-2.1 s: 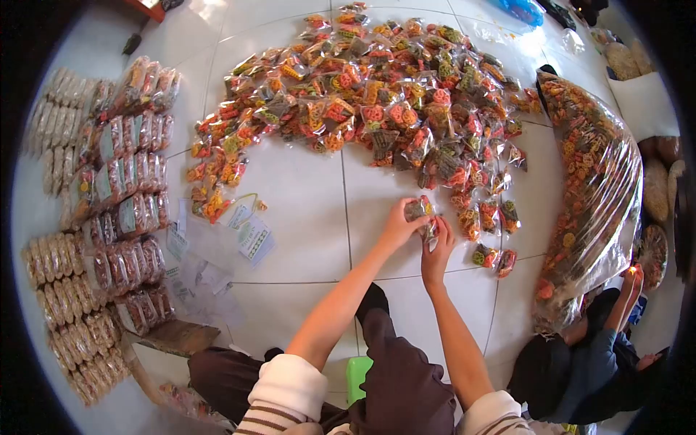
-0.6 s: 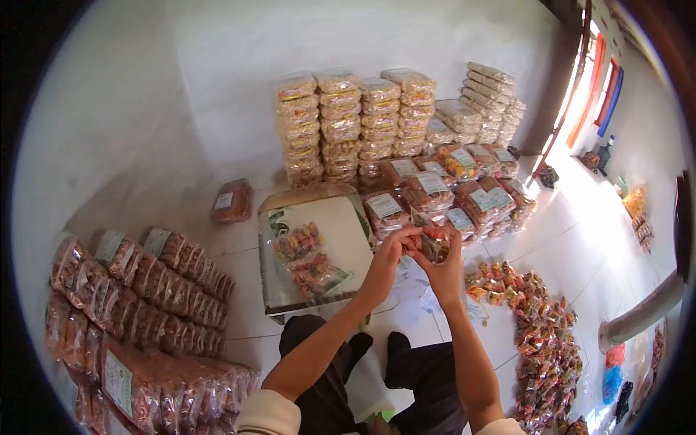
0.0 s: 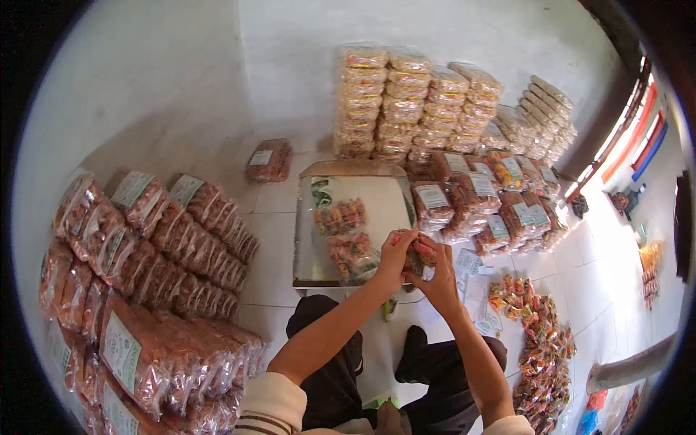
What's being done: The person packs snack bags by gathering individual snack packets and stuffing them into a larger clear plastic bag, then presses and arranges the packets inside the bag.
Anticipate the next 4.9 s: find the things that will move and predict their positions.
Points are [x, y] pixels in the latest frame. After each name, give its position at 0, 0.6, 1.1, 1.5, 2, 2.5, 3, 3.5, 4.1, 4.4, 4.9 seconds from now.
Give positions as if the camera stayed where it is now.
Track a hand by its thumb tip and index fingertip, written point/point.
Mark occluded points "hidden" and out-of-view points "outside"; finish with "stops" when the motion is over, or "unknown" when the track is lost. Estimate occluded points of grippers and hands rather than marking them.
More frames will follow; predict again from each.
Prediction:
bunch of small colorful snack packets: [420, 257] [445, 267] [393, 306] [388, 290] [372, 263] [361, 256] [368, 269] [361, 242] hidden hidden hidden
left hand: [416, 227]/[415, 234] [385, 263]/[371, 233] [376, 275]/[381, 256] [381, 275]/[386, 260] [339, 249]/[322, 251] [350, 248]/[326, 246] [363, 255]/[340, 237] [360, 255]/[349, 236] stops
right hand: [410, 274]/[425, 238] [435, 273]/[447, 270] [394, 307]/[395, 303] [380, 291]/[391, 287] [369, 269]/[381, 260] [355, 263]/[367, 246] [367, 279]/[370, 260] [364, 256]/[356, 238] [361, 245]/[365, 231] [366, 241]/[366, 234] [367, 241]/[367, 240]

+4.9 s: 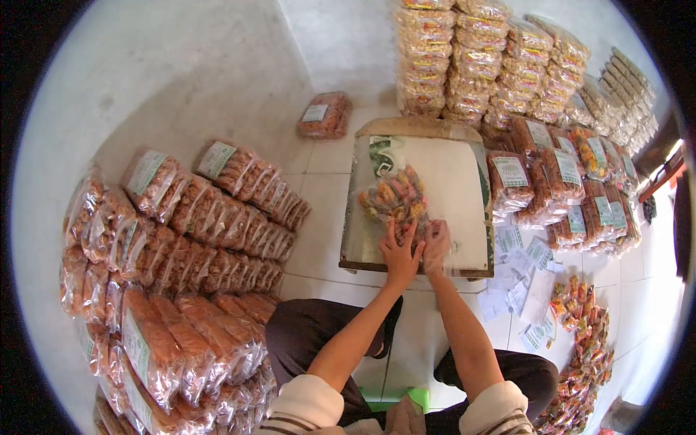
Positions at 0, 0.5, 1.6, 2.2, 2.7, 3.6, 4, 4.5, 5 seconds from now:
bunch of small colorful snack packets: hidden hidden hidden hidden [553, 417] [604, 373] [620, 362] [540, 330] [504, 276]
left hand: [423, 242]/[413, 220] [417, 236]/[414, 217] [593, 334]/[595, 326] [524, 396]/[523, 395] [548, 415]/[556, 403] [593, 381]/[617, 371] [614, 396]/[644, 327] [556, 288]/[552, 284] [479, 240]/[476, 227]
right hand: [430, 223]/[431, 220] [416, 256]/[420, 230] [601, 361]/[603, 350] [505, 427]/[507, 423] [544, 425]/[554, 430] [606, 382]/[605, 369] [602, 369]/[634, 358] [515, 339]/[564, 317] [485, 292]/[519, 266]

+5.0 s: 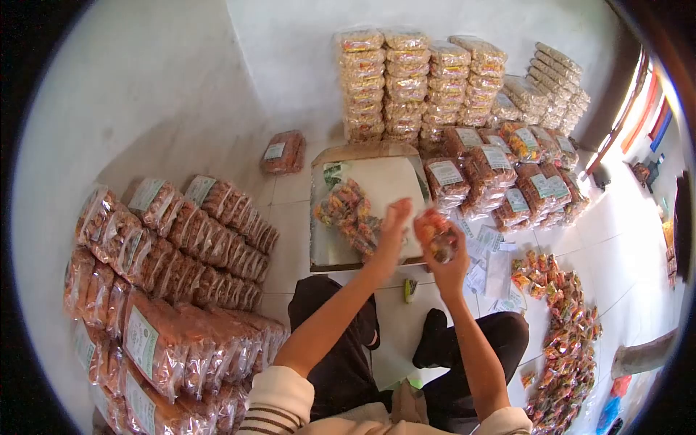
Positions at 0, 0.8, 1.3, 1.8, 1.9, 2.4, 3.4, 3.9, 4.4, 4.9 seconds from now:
bunch of small colorful snack packets: [436, 234] [411, 273] [407, 238] [403, 239] [400, 234] [393, 230] hidden hidden hidden hidden
left hand: [407, 208]/[406, 203] [400, 245]/[401, 233] [402, 245]/[405, 232] [380, 210]/[380, 202] [380, 213]/[382, 205] [379, 213]/[383, 205] [386, 228]/[390, 213] [384, 227]/[389, 212] [384, 228]/[389, 211] [384, 234]/[392, 216]
right hand: [425, 249]/[446, 224] [406, 285]/[424, 265] [400, 247]/[413, 229] [403, 240]/[408, 237] [401, 235]/[401, 233] [385, 235]/[397, 223] [391, 241]/[400, 226] [381, 246]/[389, 242] [380, 242]/[383, 236] [384, 237]/[385, 230]

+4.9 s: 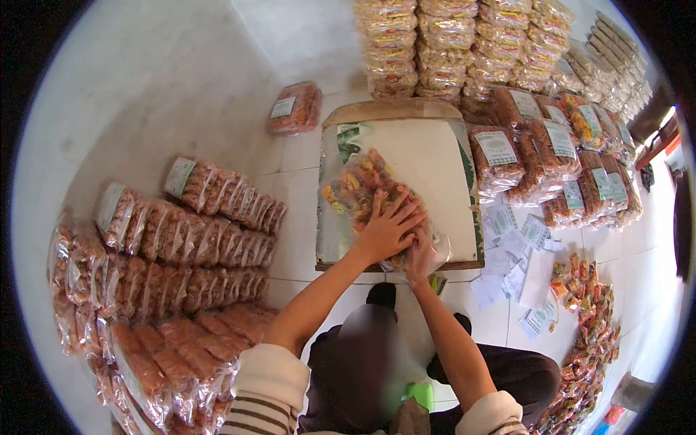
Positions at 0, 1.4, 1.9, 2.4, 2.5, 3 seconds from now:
left hand: [411, 235]/[424, 211] [409, 235]/[417, 204] [340, 215]/[323, 204] [365, 229]/[350, 219] [364, 224]/[348, 215] [369, 213]/[344, 202]
right hand: [411, 233]/[413, 224] [398, 242]/[408, 217] [394, 265]/[404, 240] [380, 263]/[380, 241] [383, 268]/[383, 251] [387, 265]/[391, 250]

